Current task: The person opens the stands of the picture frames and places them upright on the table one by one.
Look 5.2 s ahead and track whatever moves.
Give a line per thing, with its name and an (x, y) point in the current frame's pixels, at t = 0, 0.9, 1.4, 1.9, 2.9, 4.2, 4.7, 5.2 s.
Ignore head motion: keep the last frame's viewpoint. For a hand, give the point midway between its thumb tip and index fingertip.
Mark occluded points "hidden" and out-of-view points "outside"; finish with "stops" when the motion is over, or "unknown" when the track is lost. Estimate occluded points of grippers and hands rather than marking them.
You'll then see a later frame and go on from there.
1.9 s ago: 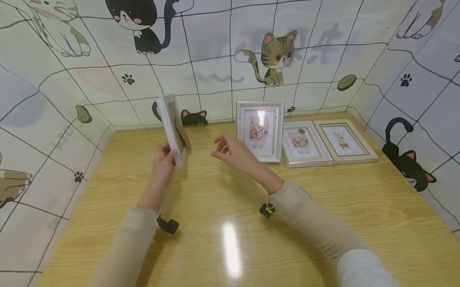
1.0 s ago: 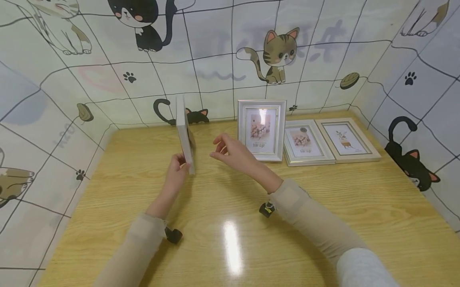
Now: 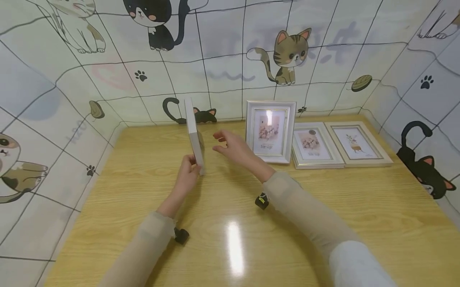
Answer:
left hand: (201, 161) (201, 161) (201, 161) (201, 162) (200, 167) (201, 165) (202, 165) (191, 151)
right hand: (216, 141) (202, 136) (201, 135) (200, 137) (202, 142) (202, 140) stops

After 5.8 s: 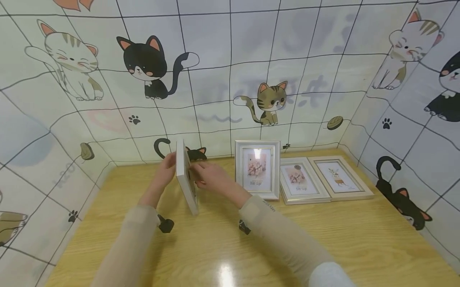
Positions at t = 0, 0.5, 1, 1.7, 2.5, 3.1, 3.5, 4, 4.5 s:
white picture frame with potted plant print: (186, 176) (185, 176) (184, 177) (185, 175) (183, 172) (180, 172) stops
left hand: (182, 158) (190, 158) (186, 159) (177, 165) (169, 169) (166, 170) (163, 170) (163, 171) (157, 168)
right hand: (195, 174) (197, 174) (217, 162) (241, 161) (246, 161) (250, 161) (260, 159) (277, 155) (287, 156)

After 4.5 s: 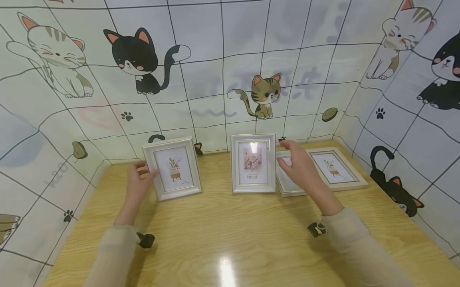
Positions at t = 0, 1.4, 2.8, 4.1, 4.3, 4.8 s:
white picture frame with pink flower print: (253, 163) (253, 163) (251, 164) (220, 162) stops
left hand: (152, 165) (223, 165) (224, 184) (218, 191) stops
right hand: (282, 150) (285, 155) (274, 161) (243, 159) stops

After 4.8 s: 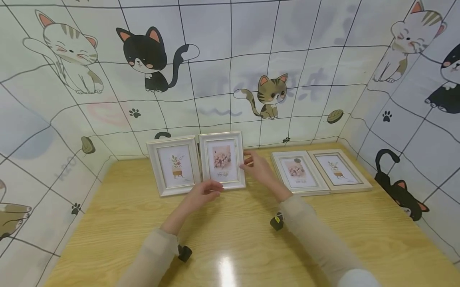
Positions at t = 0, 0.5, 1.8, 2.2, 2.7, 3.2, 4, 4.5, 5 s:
white picture frame with pink flower print and round sticker: (298, 172) (298, 172) (298, 173) (298, 172) (296, 170) (294, 164) (302, 156) (312, 154) (309, 157)
left hand: (223, 190) (225, 192) (227, 195) (229, 195) (234, 195) (235, 195) (263, 194) (267, 194) (269, 193)
right hand: (244, 159) (260, 153) (283, 172) (284, 175) (285, 171) (292, 158) (305, 151) (320, 152) (320, 162)

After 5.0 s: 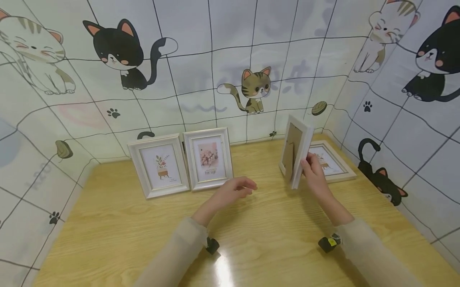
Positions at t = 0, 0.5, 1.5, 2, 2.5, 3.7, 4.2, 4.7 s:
white picture frame with pink flower print and round sticker: (295, 151) (285, 152) (279, 153) (278, 153) (274, 152) (273, 152) (271, 152) (268, 153)
left hand: (257, 189) (255, 189) (261, 182) (269, 169) (272, 169) (262, 169) (255, 168) (254, 169)
right hand: (306, 155) (296, 159) (288, 166) (286, 165) (282, 165) (281, 166) (280, 165) (277, 165)

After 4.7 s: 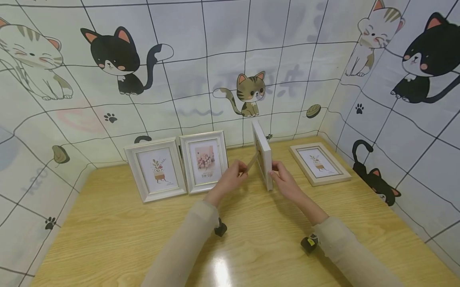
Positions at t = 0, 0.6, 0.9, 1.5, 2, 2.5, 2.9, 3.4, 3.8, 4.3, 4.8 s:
left hand: (250, 171) (247, 172) (241, 173) (226, 180) (219, 184) (212, 187) (210, 188) stops
right hand: (272, 167) (267, 168) (265, 169) (269, 169) (272, 159) (261, 139) (253, 137) (258, 137) (268, 135) (276, 134) (274, 138)

